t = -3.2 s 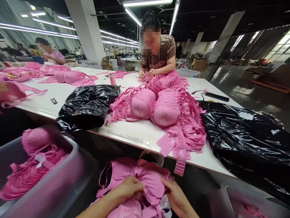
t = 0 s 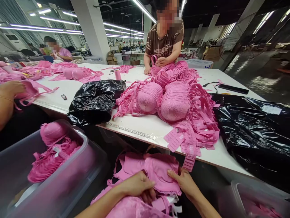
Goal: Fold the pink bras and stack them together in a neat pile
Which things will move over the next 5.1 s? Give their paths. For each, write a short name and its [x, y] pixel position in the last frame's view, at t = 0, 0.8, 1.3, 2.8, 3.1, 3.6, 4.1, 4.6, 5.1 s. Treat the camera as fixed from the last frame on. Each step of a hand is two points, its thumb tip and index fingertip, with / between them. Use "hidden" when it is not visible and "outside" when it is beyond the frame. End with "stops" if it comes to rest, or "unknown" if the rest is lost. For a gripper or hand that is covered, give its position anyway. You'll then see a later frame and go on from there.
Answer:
pink bra: [147, 171] [147, 173] [147, 175] [148, 176] [146, 175] [146, 175] [143, 173] [143, 170] [141, 173]
left hand: [157, 179]/[155, 193] [155, 168]/[152, 168] [152, 170]/[152, 172] [158, 177]/[160, 174] [126, 157]/[129, 155] [123, 165]/[125, 165] [121, 164]/[121, 167] [115, 159]/[117, 162] [119, 158]/[120, 163]
right hand: [166, 170]/[164, 167] [158, 172]/[155, 158] [161, 182]/[156, 165] [163, 180]/[160, 175] [167, 176]/[162, 170] [169, 172]/[167, 169] unknown

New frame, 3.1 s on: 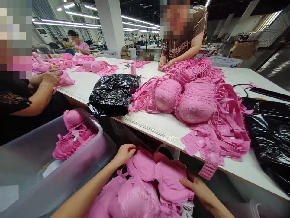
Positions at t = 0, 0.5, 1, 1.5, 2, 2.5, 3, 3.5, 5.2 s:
pink bra: [156, 171] [156, 171] [153, 168] [153, 166] [154, 169] [156, 166] [154, 168] [153, 174] [146, 157]
left hand: [137, 150]/[140, 149] [134, 158]/[135, 158] [132, 156]/[131, 159] [128, 150]/[129, 154] [134, 150]/[134, 155] unknown

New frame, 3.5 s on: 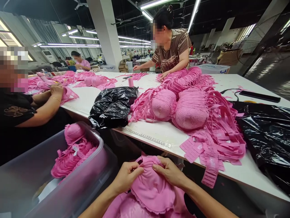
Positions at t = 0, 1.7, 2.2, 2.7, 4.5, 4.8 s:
pink bra: [156, 187] [148, 168] [148, 172] [148, 175] [154, 180] [154, 180]
pink bra: hidden hidden hidden hidden [141, 212] [141, 194]
left hand: [144, 168]/[137, 177] [140, 169]/[141, 168] unknown
right hand: [152, 165]/[147, 166] [152, 162]/[145, 158] unknown

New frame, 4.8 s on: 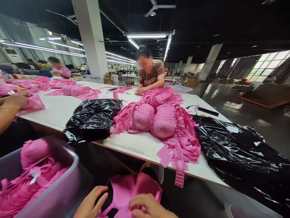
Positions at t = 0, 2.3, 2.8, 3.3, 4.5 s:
pink bra: [122, 213] [138, 189] [127, 187] [117, 185] [117, 185]
pink foam bra pad: hidden hidden [237, 173] [147, 183] [119, 190]
left hand: [107, 193]/[111, 190] [117, 190]/[121, 185] unknown

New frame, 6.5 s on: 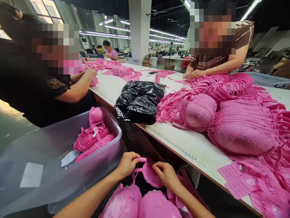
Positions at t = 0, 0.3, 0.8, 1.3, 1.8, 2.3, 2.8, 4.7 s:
pink bra: [156, 176] [154, 176] [153, 178] [153, 179] [153, 181] [154, 184] [153, 184] [167, 187]
pink foam bra pad: [140, 160] [141, 163] [141, 164] [141, 166] [142, 167] hidden hidden hidden
left hand: [142, 159]/[143, 162] [140, 167]/[141, 173] [139, 167]/[140, 168] [141, 171]/[142, 172] [143, 172]/[144, 175] [146, 174]/[146, 177] [141, 175]/[146, 176] [141, 175]/[145, 175]
right hand: [154, 167]/[152, 171] [150, 166]/[148, 172] [147, 170]/[145, 173] [147, 168]/[148, 175] [147, 170]/[148, 174] [148, 173]/[149, 175] [148, 174]/[148, 178] [142, 186]/[136, 188]

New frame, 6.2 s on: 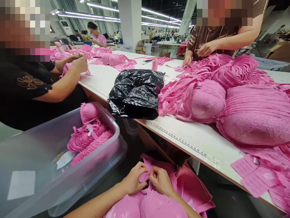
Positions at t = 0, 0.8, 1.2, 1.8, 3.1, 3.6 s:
left hand: [145, 184]/[151, 175] [147, 172]/[148, 170] [144, 174]/[148, 175] [150, 173]/[147, 168] [147, 177]/[145, 174] [146, 180]/[148, 179]

